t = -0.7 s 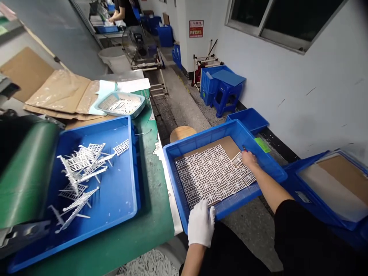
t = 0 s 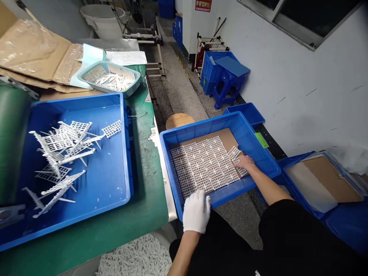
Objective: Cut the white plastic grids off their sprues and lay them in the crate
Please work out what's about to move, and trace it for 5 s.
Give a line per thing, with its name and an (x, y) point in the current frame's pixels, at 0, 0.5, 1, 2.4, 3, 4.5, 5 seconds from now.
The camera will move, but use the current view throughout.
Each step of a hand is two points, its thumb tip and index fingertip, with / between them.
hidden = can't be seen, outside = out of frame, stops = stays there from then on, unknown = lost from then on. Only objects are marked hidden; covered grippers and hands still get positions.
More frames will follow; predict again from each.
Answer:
red-handled cutters: hidden hidden (241, 151) (219, 170) (224, 180) (210, 164) (217, 162)
left hand: (207, 198)/(205, 193) (207, 197)/(206, 193) (207, 197)/(206, 193) (215, 168)/(219, 170) (228, 169)/(226, 169) (222, 164)/(227, 157) (232, 161)/(235, 157)
right hand: (236, 162)/(241, 161) (236, 161)/(240, 158) (239, 160)/(241, 156) (226, 180)/(220, 173) (243, 156)/(234, 150) (235, 149)/(235, 144) (239, 149)/(231, 144)

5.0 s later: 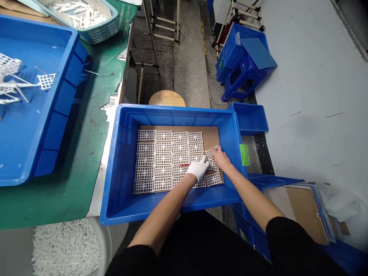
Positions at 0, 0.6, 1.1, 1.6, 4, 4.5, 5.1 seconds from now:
red-handled cutters: (185, 164) (188, 165) (179, 173) (176, 173) hidden hidden outside
white plastic grid: (212, 156) (210, 154) (209, 153) (209, 158) hidden hidden (209, 164)
left hand: (202, 168)/(208, 165) (208, 168)/(209, 163) (197, 174)/(201, 170) (192, 178)/(199, 170) outside outside unknown

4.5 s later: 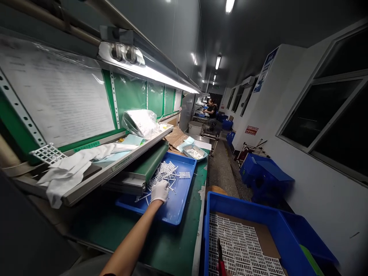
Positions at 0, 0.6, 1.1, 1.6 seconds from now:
white plastic grid: (161, 182) (180, 216) outside outside
left hand: (170, 186)/(169, 187) (175, 230)/(176, 230) unknown

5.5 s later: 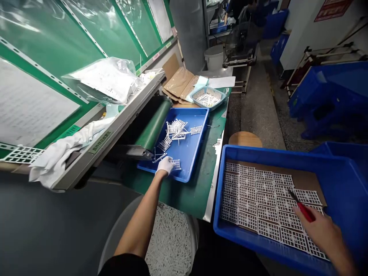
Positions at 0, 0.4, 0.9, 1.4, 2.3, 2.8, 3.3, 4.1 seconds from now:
red-handled cutters: (302, 207) (196, 254) outside outside outside outside (209, 248) (315, 171)
white plastic grid: (175, 164) (166, 247) outside outside outside outside (188, 246) (302, 177)
left hand: (176, 164)/(174, 161) (154, 262)/(159, 266) outside outside outside unknown
right hand: (293, 208)/(298, 211) (192, 267)/(196, 238) outside outside outside outside (198, 246)/(202, 244) (310, 175)/(317, 177)

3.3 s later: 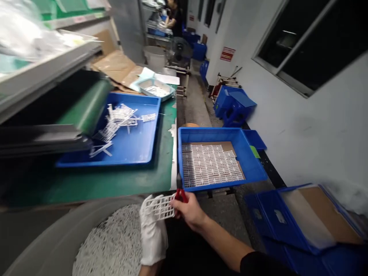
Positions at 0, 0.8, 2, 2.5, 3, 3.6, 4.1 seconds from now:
red-handled cutters: (181, 196) (229, 142) hidden (180, 195) outside outside outside
white plastic grid: (161, 207) (225, 147) (227, 152) (227, 152) hidden hidden hidden
white plastic grid: hidden hidden hidden (104, 195) outside outside outside
right hand: (172, 195)/(173, 201) (228, 144)/(231, 145) unknown

